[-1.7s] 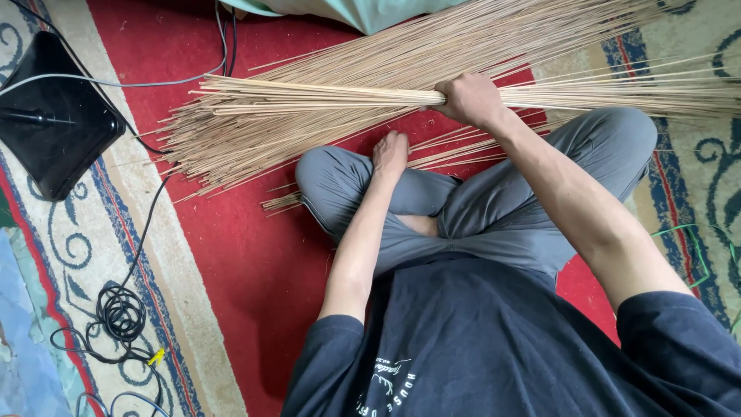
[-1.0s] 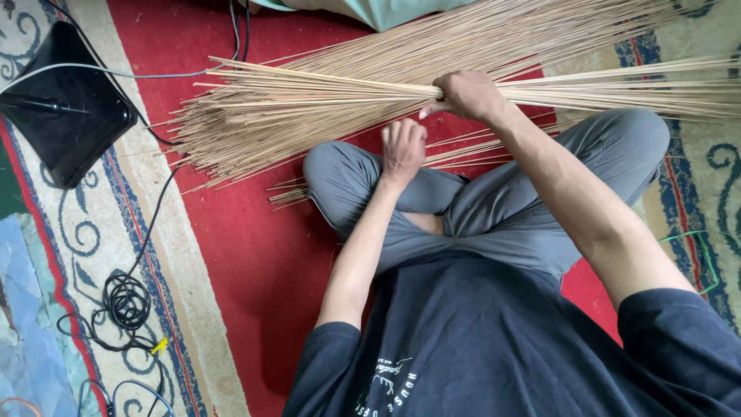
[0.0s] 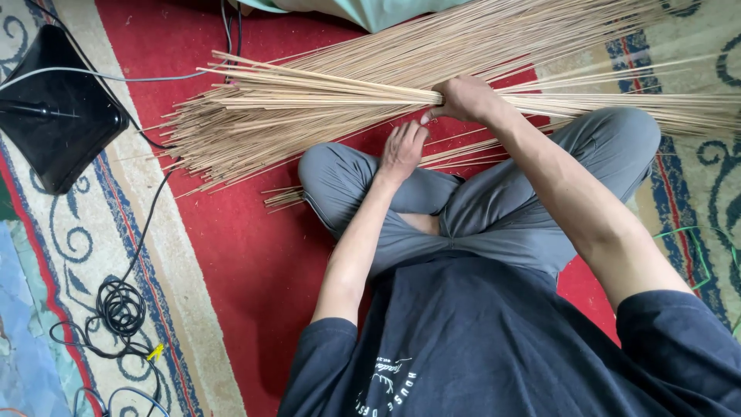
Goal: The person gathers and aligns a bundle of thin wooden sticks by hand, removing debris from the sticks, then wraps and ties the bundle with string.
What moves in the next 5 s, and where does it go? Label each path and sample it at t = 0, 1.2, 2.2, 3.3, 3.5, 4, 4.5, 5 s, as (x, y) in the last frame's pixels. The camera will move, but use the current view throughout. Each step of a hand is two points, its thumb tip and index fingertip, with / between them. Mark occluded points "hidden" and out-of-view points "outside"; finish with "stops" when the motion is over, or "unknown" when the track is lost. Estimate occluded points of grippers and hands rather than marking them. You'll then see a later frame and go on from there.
left hand: (425, 131)/(424, 134) (404, 157)/(405, 159) (407, 157)/(411, 152) (398, 140)/(397, 129) (392, 139)/(393, 132) (401, 123)/(393, 127) (401, 157)/(401, 161) (406, 143)/(412, 139)
right hand: (427, 119)/(439, 105) (425, 100)/(446, 92) (438, 98)/(452, 95) (433, 122)/(441, 112) (435, 120)/(442, 110) (421, 114)/(439, 94) (421, 94)/(442, 92) (424, 104)/(442, 99)

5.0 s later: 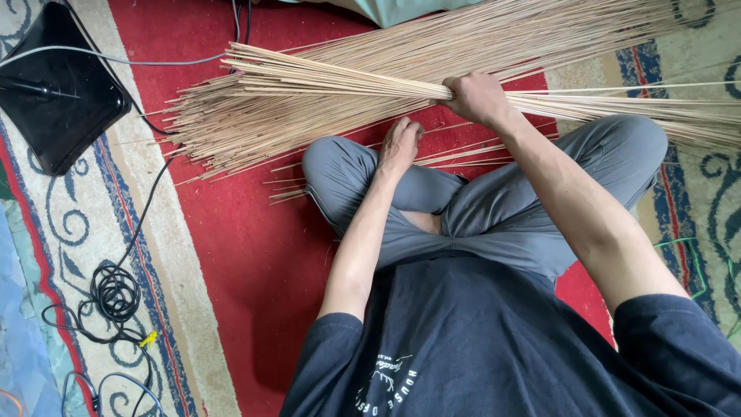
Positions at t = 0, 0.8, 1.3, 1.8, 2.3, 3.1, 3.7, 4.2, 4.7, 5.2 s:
left hand: (414, 137)/(420, 133) (408, 144)/(408, 148) (405, 152)/(409, 149) (427, 117)/(423, 118) (418, 150)/(415, 149) (418, 146)/(417, 142) (432, 155)/(428, 142) (429, 126)/(431, 121) (429, 118)/(429, 117) (427, 111)/(415, 92)
right hand: (434, 98)/(453, 94) (437, 97)/(454, 94) (441, 103)/(454, 97) (433, 111)/(452, 91) (438, 108)/(455, 99) (446, 117)/(447, 111) (437, 103)/(461, 87) (449, 100)/(457, 95) (442, 102)/(458, 90) (442, 97)/(460, 84)

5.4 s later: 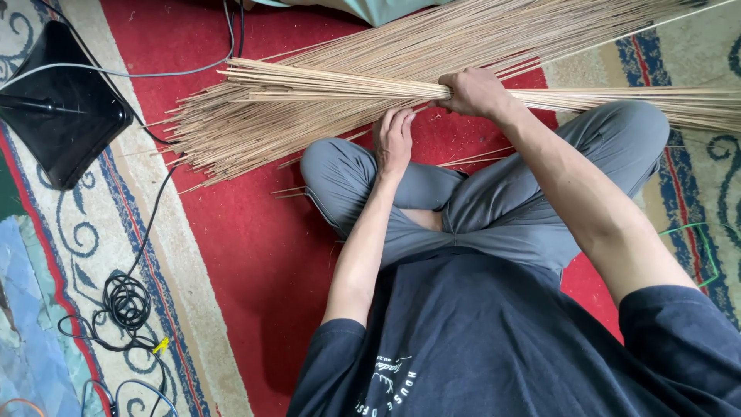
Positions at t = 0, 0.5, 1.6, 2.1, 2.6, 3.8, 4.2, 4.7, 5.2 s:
bundle of thin wooden sticks: (470, 94) (469, 94) (470, 101) (471, 102) (475, 83) (470, 92) (473, 91) (466, 86) (431, 47)
left hand: (413, 116)/(412, 110) (414, 119)/(409, 115) (433, 144)/(438, 145) (419, 128)/(419, 116) (435, 130)/(438, 114) (413, 133)/(412, 123) (420, 121)/(421, 111) (445, 109)/(441, 92) (444, 57)/(430, 66)
right hand: (433, 104)/(449, 91) (438, 104)/(445, 90) (440, 111)/(449, 100) (438, 121)/(440, 89) (453, 83)/(457, 77) (443, 97)/(445, 93) (452, 98)/(453, 95) (450, 107)/(456, 89) (441, 8)/outside

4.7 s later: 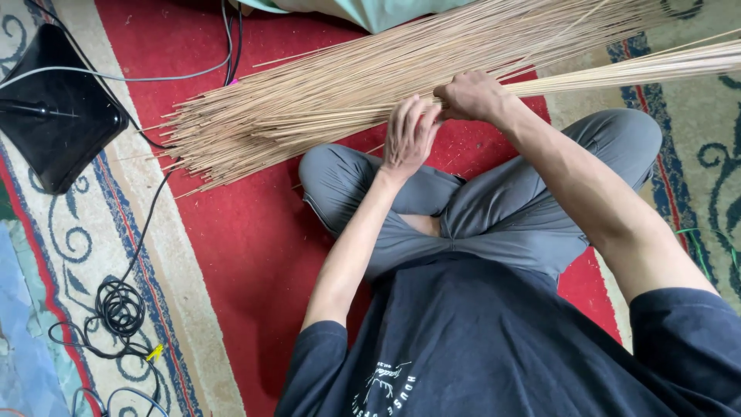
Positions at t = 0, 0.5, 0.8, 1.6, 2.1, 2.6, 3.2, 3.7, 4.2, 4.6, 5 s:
bundle of thin wooden sticks: (461, 97) (426, 60) (425, 43) (427, 45) (418, 73) (430, 103) (420, 95) (425, 91) (422, 101) (393, 101) (395, 58)
left hand: (440, 119)/(436, 103) (438, 69)/(425, 78) (443, 46)/(442, 57) (445, 101)/(435, 112) (453, 122)/(437, 117) (406, 171)/(391, 153) (400, 198)/(386, 162) (444, 165)/(426, 98) (437, 171)/(421, 79) (453, 103)/(428, 90) (434, 19)/(403, 90)
right hand: (445, 117)/(451, 100) (435, 23)/outside (446, 46)/(519, 1) (372, 28)/(406, 65) (371, 63)/(401, 93) (385, 98)/(425, 133) (375, 86)/(405, 120) (384, 82)/(417, 122) (381, 94)/(416, 137) (376, 105)/(411, 136) (370, 103)/(392, 121)

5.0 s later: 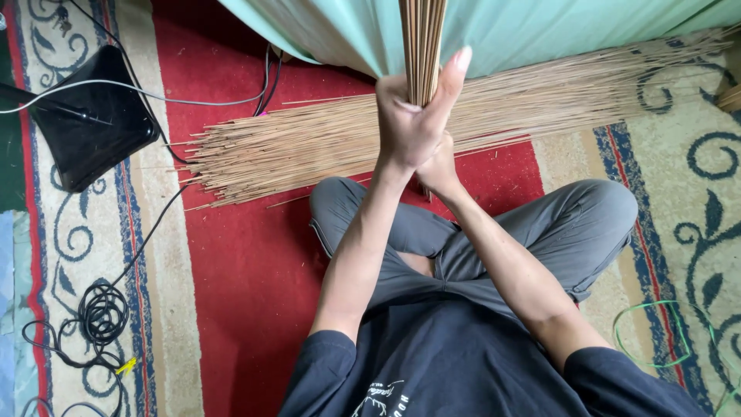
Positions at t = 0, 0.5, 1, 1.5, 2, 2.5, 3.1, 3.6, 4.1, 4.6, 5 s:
bundle of thin wooden sticks: (421, 97) (429, 129) (402, 149) (382, 150) (322, 164) (323, 174) (327, 179) (351, 181) (429, 157) (421, 184) (422, 193)
left hand: (462, 69)/(430, 121) (454, 95)/(439, 140) (427, 119)/(428, 157) (404, 127)/(410, 162) (352, 133)/(364, 164) (342, 145)/(352, 171) (356, 145)/(371, 168) (368, 189)/(365, 146) (285, 189)/(285, 183) (294, 218)/(298, 208) (310, 171)/(318, 162)
right hand: (392, 134)/(409, 150) (402, 139)/(410, 144) (402, 160)/(406, 166) (400, 163)/(419, 174) (434, 164)/(436, 156) (467, 172)/(467, 162) (471, 179)/(474, 170) (498, 171)/(498, 164) (543, 141)/(542, 142) (521, 169)/(526, 165) (514, 179)/(518, 173)

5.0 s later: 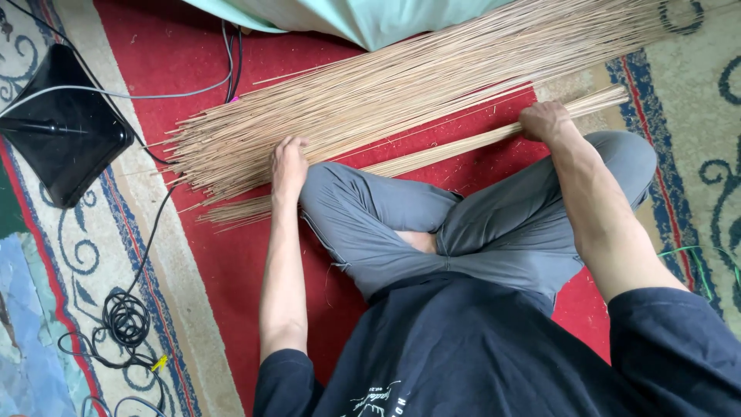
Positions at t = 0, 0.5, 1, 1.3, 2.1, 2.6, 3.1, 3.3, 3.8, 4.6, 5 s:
bundle of thin wooden sticks: (426, 156) (424, 165) (419, 165) (418, 168) (425, 158) (421, 167) (416, 164) (412, 167) (416, 159) (412, 165) (411, 164)
left hand: (299, 152)/(306, 142) (448, 163)/(440, 155) (443, 162)/(443, 148) (436, 161)/(437, 157) (452, 155)/(443, 148) (458, 161)/(452, 158) (455, 158)/(453, 141) (449, 160)/(447, 150) (446, 160)/(429, 157) (430, 169)/(423, 155) (422, 167)/(417, 158)
right hand: (526, 132)/(531, 124) (515, 138)/(520, 127) (518, 135)/(519, 130) (518, 140)/(519, 135) (512, 136)/(512, 135) (499, 145)/(495, 139) (491, 152)/(493, 140) (489, 153)/(491, 141) (495, 149)/(501, 137) (458, 163)/(459, 150) (464, 162)/(459, 141)

